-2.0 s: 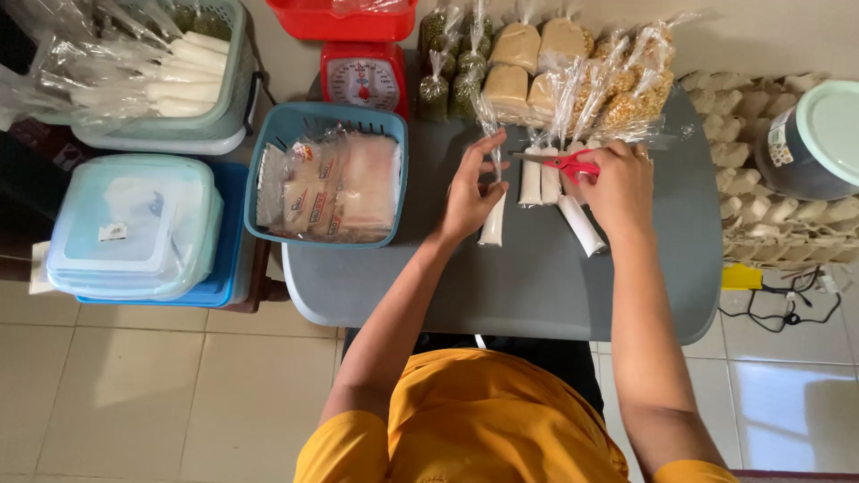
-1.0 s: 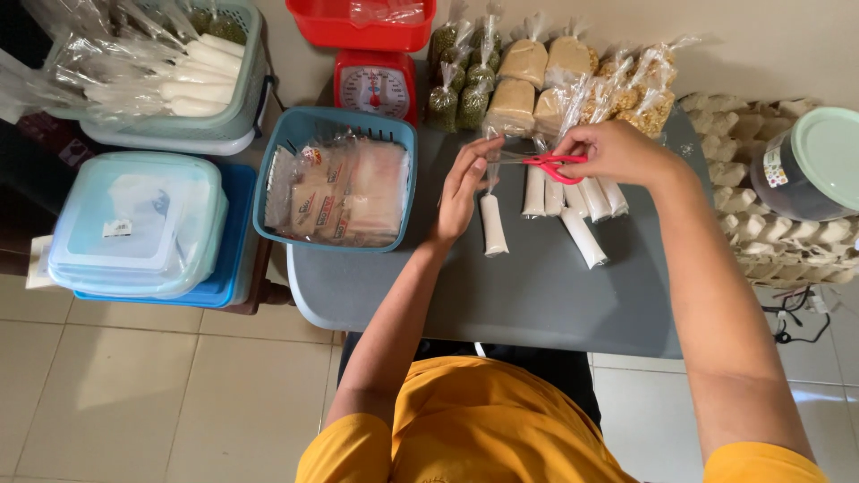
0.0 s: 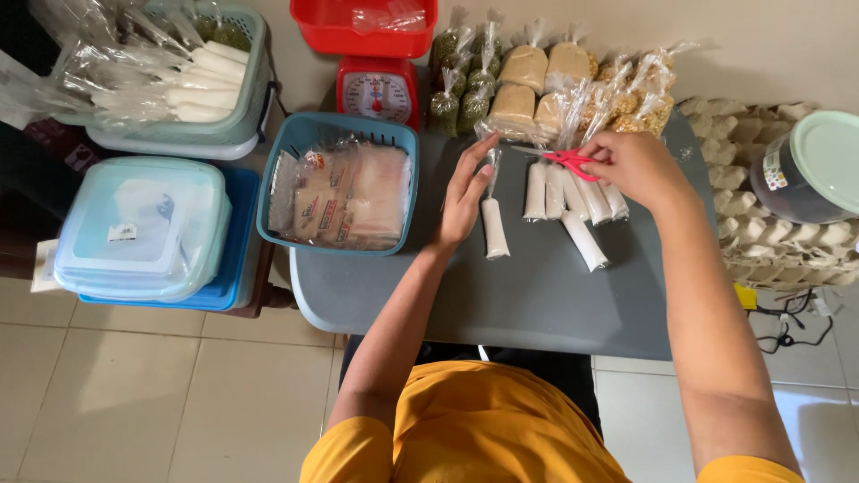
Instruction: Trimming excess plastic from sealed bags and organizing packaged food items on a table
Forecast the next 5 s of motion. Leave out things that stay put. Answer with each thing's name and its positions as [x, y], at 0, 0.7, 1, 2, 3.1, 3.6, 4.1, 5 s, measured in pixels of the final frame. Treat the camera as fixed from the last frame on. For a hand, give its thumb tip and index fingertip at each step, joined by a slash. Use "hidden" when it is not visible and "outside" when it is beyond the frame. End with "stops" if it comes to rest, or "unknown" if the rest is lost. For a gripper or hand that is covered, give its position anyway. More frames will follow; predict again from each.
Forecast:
red-handled scissors: [561, 158] [559, 178] [561, 178] [568, 183] stops
slim white powder packet: [494, 225] [493, 227] [493, 227] [506, 187] [508, 165] [495, 162] stops
clear plastic offcut: [489, 131] [500, 138] [435, 6] hidden hidden hidden hidden hidden
left hand: [489, 166]/[498, 138] [511, 151]/[511, 149] [431, 13]/[432, 8] [528, 138]/[501, 98] [512, 173]/[503, 160] [507, 166]/[509, 156] [505, 168]/[504, 154] [506, 168]/[502, 148]
right hand: [585, 172]/[582, 159] [575, 194]/[582, 180] [574, 189]/[578, 185] [500, 175]/[530, 159] [489, 186]/[508, 175] [494, 187]/[494, 173] [481, 188]/[484, 176] [489, 187]/[486, 175]

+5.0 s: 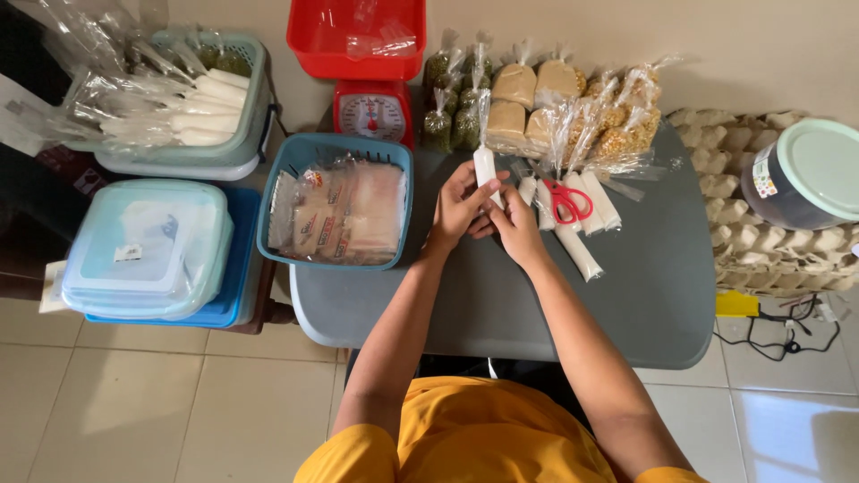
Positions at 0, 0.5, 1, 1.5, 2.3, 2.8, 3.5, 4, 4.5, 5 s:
slim white powder packet: [487, 177] [488, 184] [487, 187] [490, 192] [489, 188] [492, 186] [498, 187] [488, 182] [227, 35] [221, 44]
left hand: [501, 182]/[496, 163] [506, 189]/[501, 171] [501, 175]/[502, 171] [506, 182]/[506, 164] [502, 176]/[501, 167] [515, 191]/[505, 163] [514, 172]/[500, 162] [497, 182]/[487, 163] [213, 13]/[195, 27] [216, 24]/[198, 26]
right hand: [486, 201]/[483, 189] [481, 208]/[478, 195] [479, 210]/[478, 203] [479, 208]/[478, 194] [479, 207]/[498, 196] [486, 204]/[483, 199] [481, 199]/[482, 194] [476, 206]/[478, 209] [472, 211]/[475, 218] [471, 212]/[472, 218]

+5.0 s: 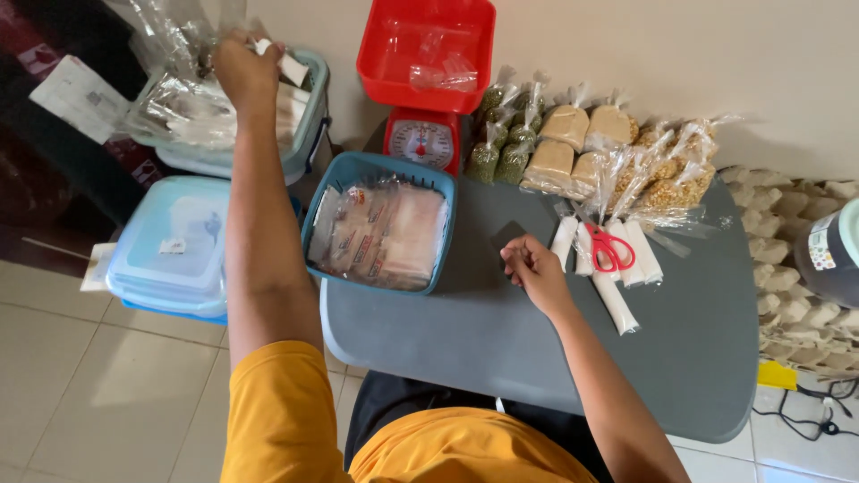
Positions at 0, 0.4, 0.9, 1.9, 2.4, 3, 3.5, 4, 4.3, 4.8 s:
slim white powder packet: [285, 63] [295, 77] [294, 74] [302, 77] stops
slim white powder packet: [562, 241] [562, 241] [562, 241] [563, 238] [549, 231] [538, 229] stops
left hand: [283, 45]/[266, 45] [292, 65]/[278, 60] [274, 53]/[264, 53] [572, 218]/[559, 181] [541, 213]/[535, 209] [552, 221]/[546, 204] [560, 225]/[552, 203] [544, 209]/[553, 201] [539, 204]/[554, 202] [555, 230]/[556, 205]
right hand: [506, 252]/[505, 258] [501, 255]/[501, 259] [501, 257]/[502, 262] [546, 255]/[564, 237] [556, 239]/[573, 227] [527, 248]/[547, 230] [534, 244]/[541, 229] [522, 251]/[528, 239] [518, 254]/[529, 238] [529, 245]/[538, 246]

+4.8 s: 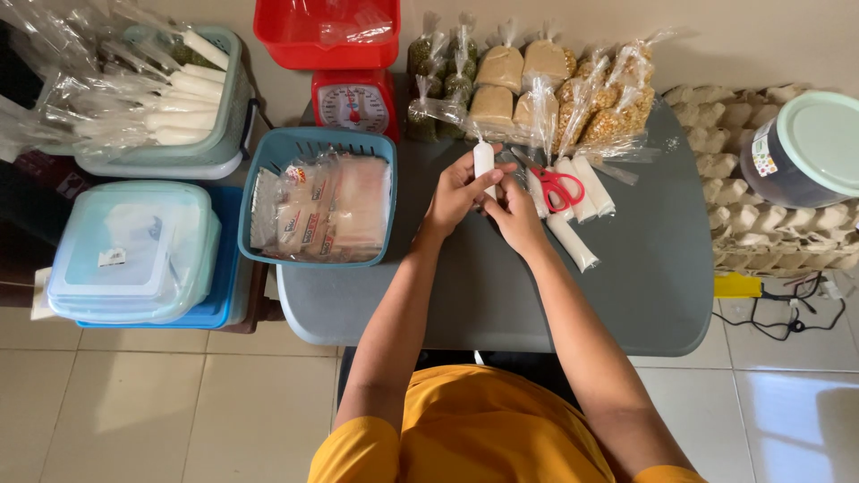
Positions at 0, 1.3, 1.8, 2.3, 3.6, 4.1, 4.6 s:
slim white powder packet: [485, 172] [478, 237] [480, 242] [482, 251] [492, 199] [479, 173] [472, 177]
left hand: [500, 174]/[499, 149] [499, 164]/[510, 164] [480, 155]/[499, 153] [477, 153]/[497, 145] [510, 199]/[505, 178] [473, 150]/[485, 142] [470, 150]/[482, 140]
right hand: [478, 193]/[487, 193] [478, 194]/[475, 199] [462, 207]/[453, 209] [463, 217]/[459, 226] [524, 166]/[521, 166] [486, 180]/[504, 157] [466, 203]/[485, 180]

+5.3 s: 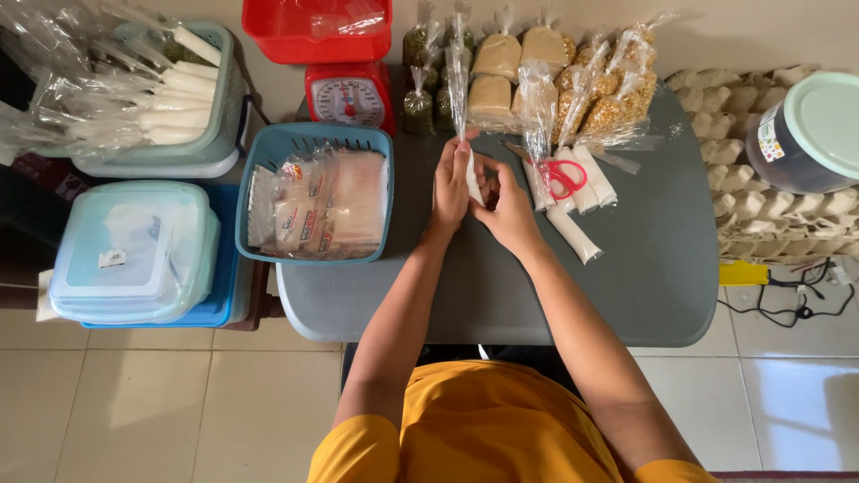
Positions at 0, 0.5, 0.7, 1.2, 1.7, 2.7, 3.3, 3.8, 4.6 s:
red-handled scissors: [554, 170] [554, 170] [554, 170] [551, 172] [575, 145] [528, 151] [519, 145] stops
slim white powder packet: [474, 177] [473, 179] [472, 187] [475, 195] [478, 210] [480, 219] stops
left hand: [464, 141]/[477, 131] [466, 146]/[483, 138] [471, 147]/[489, 146] [479, 155]/[466, 149] [476, 172]/[491, 143] [466, 143]/[486, 130] [465, 143]/[486, 128] [464, 143]/[487, 129] [473, 146]/[492, 132]
right hand: [466, 202]/[483, 166] [466, 201]/[485, 159] [476, 187]/[487, 165] [566, 193]/[573, 177] [595, 165]/[604, 156] [545, 162]/[545, 146] [533, 157]/[534, 141] [538, 153]/[538, 145] [536, 158]/[538, 151]

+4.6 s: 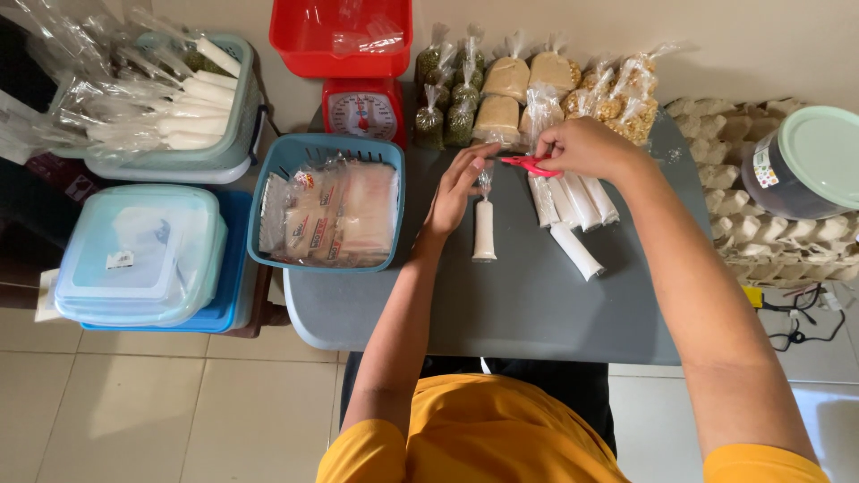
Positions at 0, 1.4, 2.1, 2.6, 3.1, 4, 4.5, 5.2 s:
red-handled scissors: [523, 162] [547, 178] [542, 180] [550, 182] stops
slim white powder packet: [483, 229] [479, 228] [479, 228] [479, 224] [489, 192] [476, 192] [477, 192] [479, 206]
clear plastic offcut: hidden [479, 144] outside hidden hidden hidden hidden hidden
left hand: [480, 159]/[498, 146] [474, 162]/[464, 142] outside outside [495, 163]/[471, 140] [471, 165]/[484, 154] [480, 171]/[489, 155] [484, 166]/[499, 168]
right hand: [539, 172]/[541, 167] [554, 187]/[561, 181] [539, 179]/[554, 182] [457, 228]/[479, 194] [489, 186]/[507, 172] [479, 195]/[466, 190] [467, 206]/[473, 202] [474, 193]/[467, 205]

